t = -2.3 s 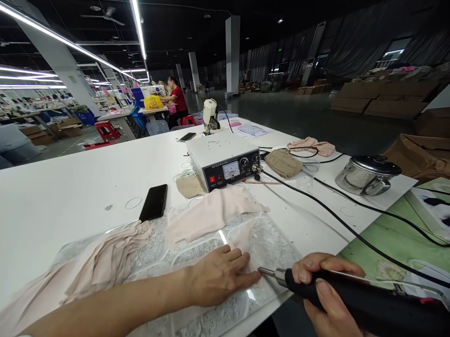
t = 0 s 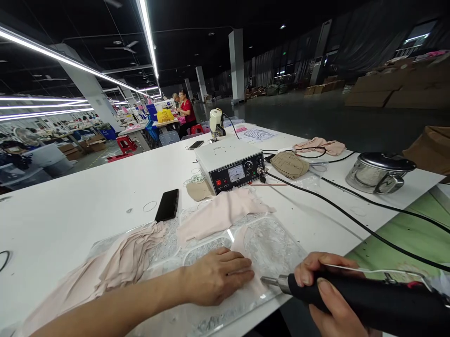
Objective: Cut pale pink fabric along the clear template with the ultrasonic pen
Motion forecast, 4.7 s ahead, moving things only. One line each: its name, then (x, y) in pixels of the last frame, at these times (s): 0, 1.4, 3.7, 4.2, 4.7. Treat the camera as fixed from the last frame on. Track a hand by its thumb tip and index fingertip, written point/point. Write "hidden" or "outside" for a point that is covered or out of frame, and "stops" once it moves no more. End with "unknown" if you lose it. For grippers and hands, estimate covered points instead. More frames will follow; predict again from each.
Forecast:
pale pink fabric piece: (204, 305) (203, 294) (206, 307) (208, 309) (209, 310)
left hand: (241, 285)/(253, 276) (242, 267)/(248, 264) (242, 279)/(249, 269) stops

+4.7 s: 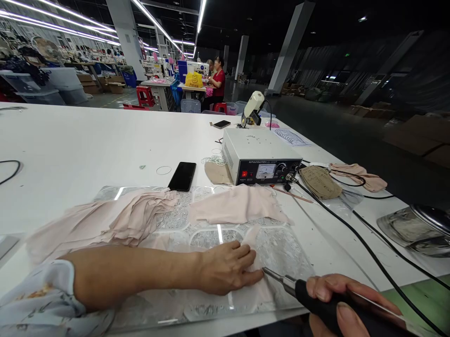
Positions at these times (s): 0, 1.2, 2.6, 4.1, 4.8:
black ultrasonic cutting pen: hidden (375, 314) (362, 280) (370, 296) (374, 292)
pale pink fabric piece: (207, 292) (205, 293) (206, 286) (203, 283) (204, 280)
left hand: (246, 279)/(260, 271) (242, 284)/(260, 286) (243, 282)/(258, 262) (243, 282)/(251, 268) (244, 281)/(250, 267)

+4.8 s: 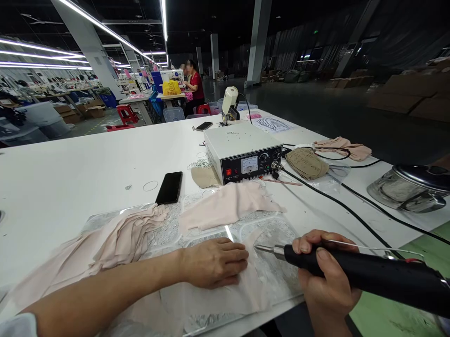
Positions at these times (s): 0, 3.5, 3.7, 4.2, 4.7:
black ultrasonic cutting pen: (355, 270) (319, 297) (316, 288) (311, 282) (310, 273)
right hand: (317, 246)/(323, 240) (325, 282)/(334, 277) (309, 269)/(321, 264) (300, 261)/(311, 261) (299, 254)/(307, 250)

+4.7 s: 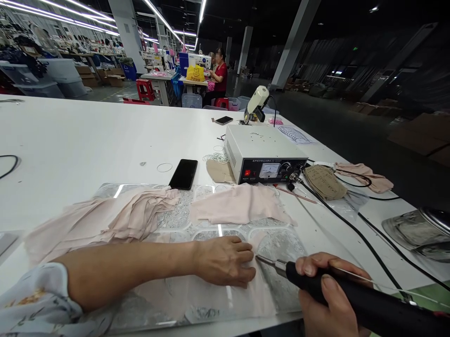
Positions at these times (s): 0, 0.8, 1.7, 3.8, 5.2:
black ultrasonic cutting pen: (355, 297) (362, 292) (383, 304) (334, 325) (334, 325)
pale pink fabric piece: (204, 286) (203, 285) (202, 285) (122, 287) (118, 260)
left hand: (248, 288)/(248, 273) (248, 288)/(250, 271) (248, 284)/(255, 273) (95, 276)/(107, 273) (60, 264)/(78, 259)
right hand: (324, 271)/(335, 270) (326, 267)/(334, 263) (339, 270)/(348, 266) unknown

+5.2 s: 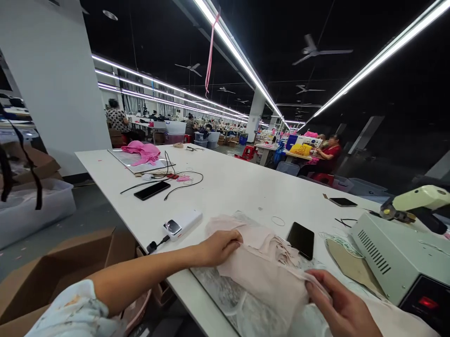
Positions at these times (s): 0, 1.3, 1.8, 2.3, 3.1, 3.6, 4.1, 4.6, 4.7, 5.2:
pale pink fabric piece: (262, 271) (248, 227) stops
pale pink fabric piece: (390, 316) (400, 322) (387, 318) (307, 331) (294, 333) (296, 333) (294, 334) (292, 333) stops
left hand: (236, 243)/(240, 247) (365, 316)/(364, 309) (352, 288)/(346, 296) (260, 299)/(252, 303) outside outside outside outside outside outside

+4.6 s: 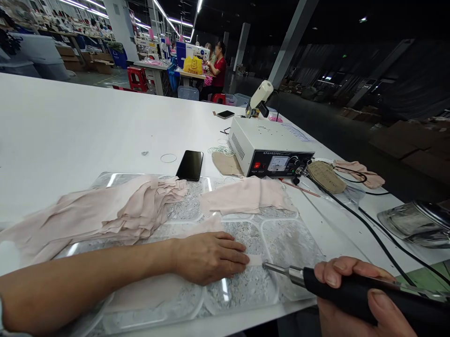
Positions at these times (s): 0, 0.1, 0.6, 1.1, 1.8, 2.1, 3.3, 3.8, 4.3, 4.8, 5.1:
black ultrasonic cutting pen: (369, 297) (368, 295) (365, 291) (359, 285) (366, 286) (361, 287) (347, 279) (351, 288) (356, 291) (376, 303) (374, 289)
pale pink fabric piece: (174, 276) (174, 276) (174, 276) (174, 276) (172, 278) (171, 278) (169, 278) (169, 278) (168, 279) (173, 279) (176, 267)
left hand: (237, 275)/(247, 276) (236, 276)/(247, 276) (235, 275)/(246, 275) (236, 276)/(247, 277) (234, 274)/(242, 272) (234, 273)/(241, 272) (232, 273)/(240, 268) (231, 274)/(240, 270) (231, 273)/(240, 271) (234, 265)/(242, 264) (228, 256)/(236, 252)
right hand: (368, 288)/(361, 277) (367, 286)/(360, 276) (361, 275)/(356, 272) (351, 270)/(348, 266) (346, 269)/(344, 264) (346, 271)/(345, 267) (319, 260)/(319, 256) (330, 271)/(327, 264) (325, 271)/(323, 268) (343, 278)/(337, 271) (338, 264)/(335, 258)

